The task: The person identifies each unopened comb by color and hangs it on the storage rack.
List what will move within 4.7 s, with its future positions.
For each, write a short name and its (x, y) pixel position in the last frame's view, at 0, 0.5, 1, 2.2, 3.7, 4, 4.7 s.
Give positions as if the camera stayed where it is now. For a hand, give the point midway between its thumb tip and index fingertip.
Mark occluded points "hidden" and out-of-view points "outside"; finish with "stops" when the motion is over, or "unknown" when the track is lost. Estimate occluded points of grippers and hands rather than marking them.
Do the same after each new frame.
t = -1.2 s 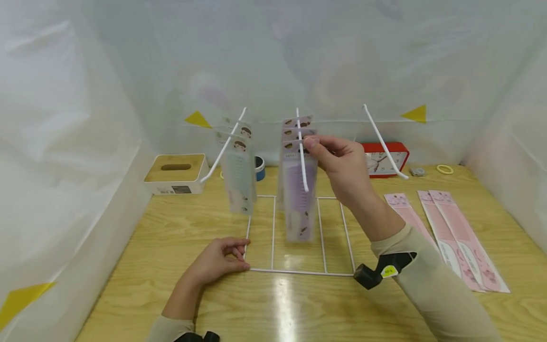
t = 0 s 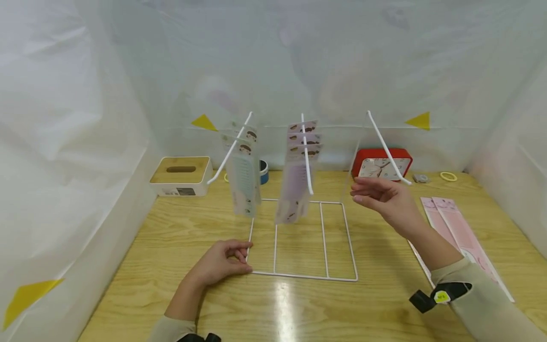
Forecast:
pink packaged comb: (424, 239) (424, 239) (424, 246) (412, 241) (386, 228) (380, 211) (374, 192)
right hand: (358, 191) (377, 198) (390, 203) (407, 186) (414, 183) unknown

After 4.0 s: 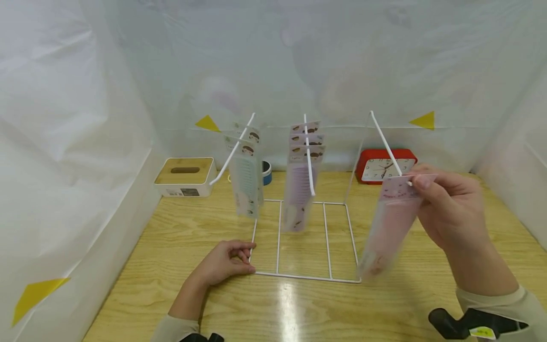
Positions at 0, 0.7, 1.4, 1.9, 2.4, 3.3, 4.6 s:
pink packaged comb: (384, 216) (377, 192) (366, 166) (361, 161) stops
pink packaged comb: (464, 230) (464, 230) (464, 230) (464, 230) (464, 230) (464, 230) (463, 245)

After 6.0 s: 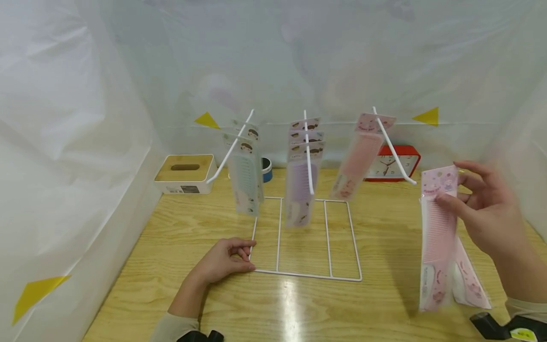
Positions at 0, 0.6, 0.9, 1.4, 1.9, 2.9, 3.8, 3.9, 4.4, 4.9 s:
pink packaged comb: (438, 236) (417, 247) (407, 245) (382, 202) (370, 180) (369, 172) stops
pink packaged comb: (463, 265) (463, 265) (463, 265) (463, 265) (463, 265) (463, 265) (445, 257) (443, 258) (441, 263) (414, 231)
right hand: (447, 182) (432, 195) (421, 189) (395, 159) (382, 141) (434, 196) (435, 202) (438, 200) (467, 186) (457, 188)

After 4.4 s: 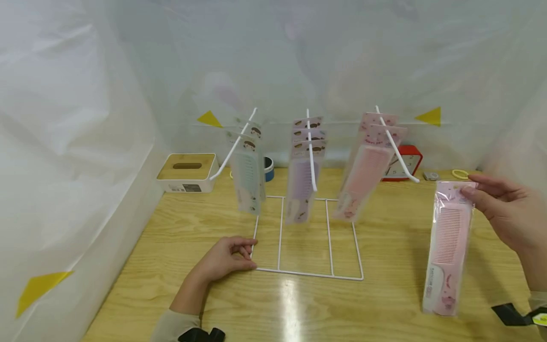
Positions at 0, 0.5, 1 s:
pink packaged comb: (448, 247) (424, 223) (421, 231)
right hand: (469, 185) (459, 187) (439, 176)

